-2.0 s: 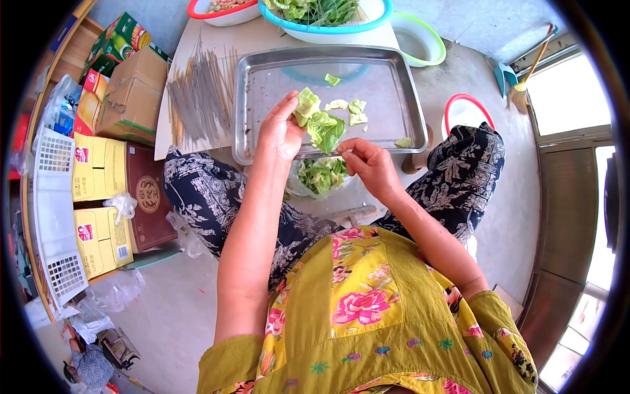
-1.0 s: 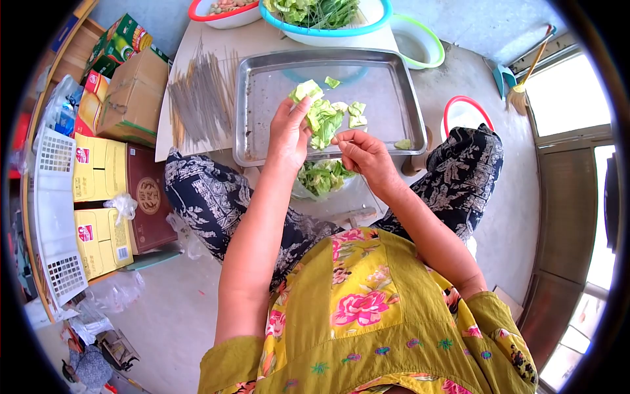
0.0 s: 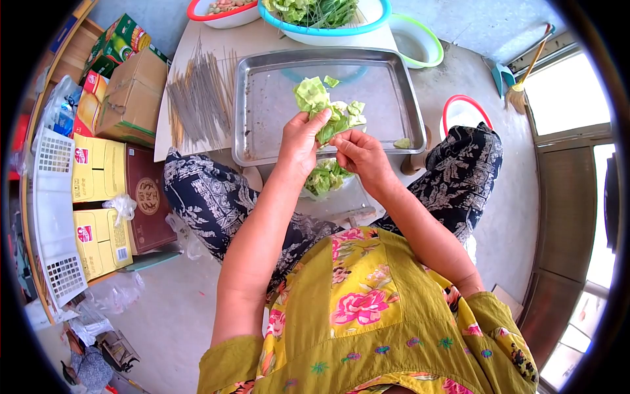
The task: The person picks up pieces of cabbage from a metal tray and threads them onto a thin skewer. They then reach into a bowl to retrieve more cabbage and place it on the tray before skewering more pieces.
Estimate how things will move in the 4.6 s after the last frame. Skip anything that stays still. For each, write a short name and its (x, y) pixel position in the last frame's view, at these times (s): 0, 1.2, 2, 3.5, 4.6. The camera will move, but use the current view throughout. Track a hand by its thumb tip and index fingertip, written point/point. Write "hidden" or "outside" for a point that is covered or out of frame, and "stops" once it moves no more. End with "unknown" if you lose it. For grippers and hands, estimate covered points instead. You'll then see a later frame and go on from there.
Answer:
skewer loaded with cabbage leaves: (321, 109) (316, 110) (317, 74) hidden hidden
left hand: (327, 111)/(326, 109) (313, 104)/(319, 104) (287, 92)/(293, 88) (284, 106)/(289, 101) (317, 131)/(313, 128)
right hand: (337, 139)/(336, 145) (339, 154)/(335, 155) (349, 127)/(346, 124) (367, 61)/(363, 62) (388, 102)/(386, 101)

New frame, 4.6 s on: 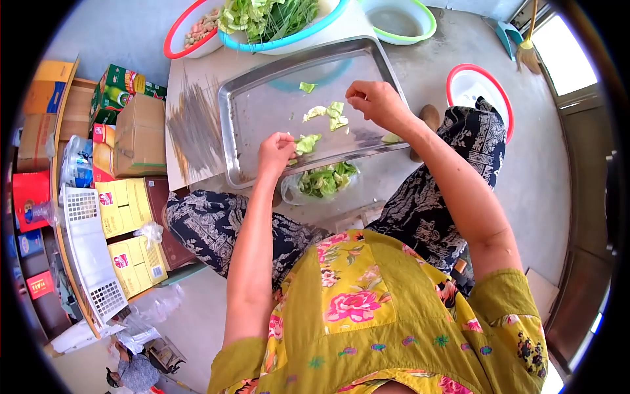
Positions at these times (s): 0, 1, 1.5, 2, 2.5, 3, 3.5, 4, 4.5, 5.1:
thin metal skewer: hidden hidden hidden (212, 136) (215, 127) (311, 103) (405, 98) (405, 90) (405, 81) (365, 72)
handful of cabbage scraps: (331, 115) (331, 115) (331, 115) (331, 115) (331, 115) (331, 115) (331, 115) (332, 116) (325, 111) (341, 105)
left hand: (295, 144)/(293, 141) (200, 140)/(200, 142) (210, 151)/(211, 152) (217, 152)/(217, 157) (215, 145)/(215, 148) (313, 179)/(313, 179) (307, 144)/(299, 138) (326, 131)/(318, 99) (322, 116)/(324, 111) (331, 107)/(339, 95)
right hand: (353, 102)/(353, 100) (352, 97)/(349, 97) (341, 106)/(341, 104) (345, 114)/(345, 114) (351, 111)/(350, 111) (332, 117)/(321, 114) (409, 68)/(397, 74) unknown

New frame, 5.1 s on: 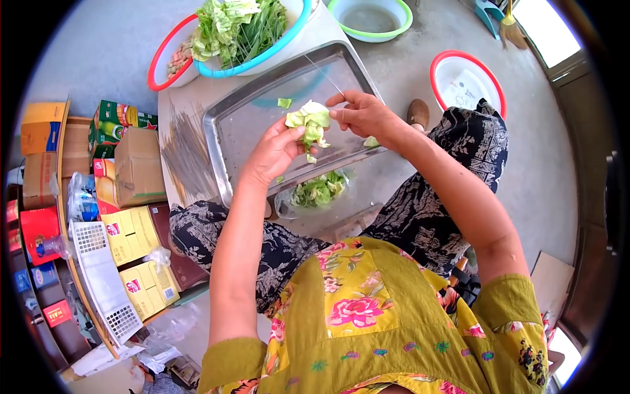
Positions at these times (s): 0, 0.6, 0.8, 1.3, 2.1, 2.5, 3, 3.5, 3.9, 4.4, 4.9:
thin metal skewer: (333, 84) (338, 72) (341, 79) (363, 80) (381, 59) (361, 77) (341, 82) (341, 81) (347, 79) (335, 85) (331, 84)
handful of cabbage scraps: (310, 124) (288, 132) stops
pale green cabbage leaf piece: (316, 112) (329, 95) (334, 104) (349, 109) (373, 88) (357, 106) (344, 116) (336, 115) (334, 111) (334, 125) (334, 124)
pale cabbage wedge: (371, 142) (371, 142) (371, 142) (371, 142) (374, 138) (331, 118) (335, 116) hidden hidden hidden hidden
left hand: (303, 126)/(311, 112) (313, 112)/(317, 106) (325, 99)/(327, 95) (334, 110)/(336, 101) (369, 138)/(364, 133) (330, 118)/(332, 110) (345, 121)/(344, 104) (338, 122)/(331, 94) (328, 122)/(319, 98) (327, 129)/(345, 102) (325, 123)/(338, 83)
right hand: (334, 110)/(330, 111) (341, 94)/(341, 102) (347, 96)/(345, 107) (356, 97)/(356, 102) (376, 78)/(374, 82) (357, 97)/(358, 103) (344, 102)/(344, 113) (340, 113)/(344, 117) (342, 101)/(345, 108) (337, 112)/(339, 118) (334, 109)/(339, 119)

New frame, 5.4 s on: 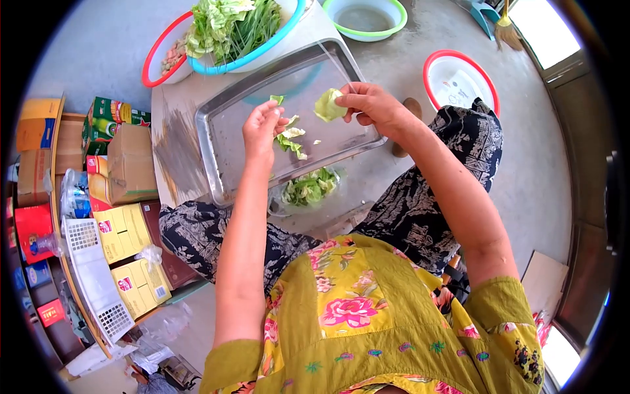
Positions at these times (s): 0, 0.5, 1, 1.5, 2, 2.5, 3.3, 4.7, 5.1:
thin metal skewer: (348, 80) (351, 77) (349, 69) (344, 72) (345, 65) (349, 72) (343, 74) (252, 165) (253, 164)
pale green cabbage leaf piece: (329, 105) (335, 102) (332, 95) (328, 91) (344, 79) (331, 91) (315, 97) (222, 146) (224, 146)
small green cabbage piece: (278, 99) (278, 99) (280, 98) (322, 90) hidden hidden hidden hidden hidden
left hand: (277, 111)/(275, 103) (269, 115)/(267, 111) (276, 102)/(274, 102) (319, 97)/(320, 95) (339, 81)/(339, 83) (321, 96)/(322, 98) (323, 104)/(328, 102) (223, 144)/(225, 140) (224, 145)/(226, 140)
right hand: (338, 99)/(341, 102) (343, 93)/(345, 98) (340, 87)/(343, 92) (335, 89)/(337, 93) (337, 91)/(338, 93) (342, 90)/(340, 90) (330, 98)/(334, 102) (281, 186)/(278, 184) (281, 185)/(278, 184)

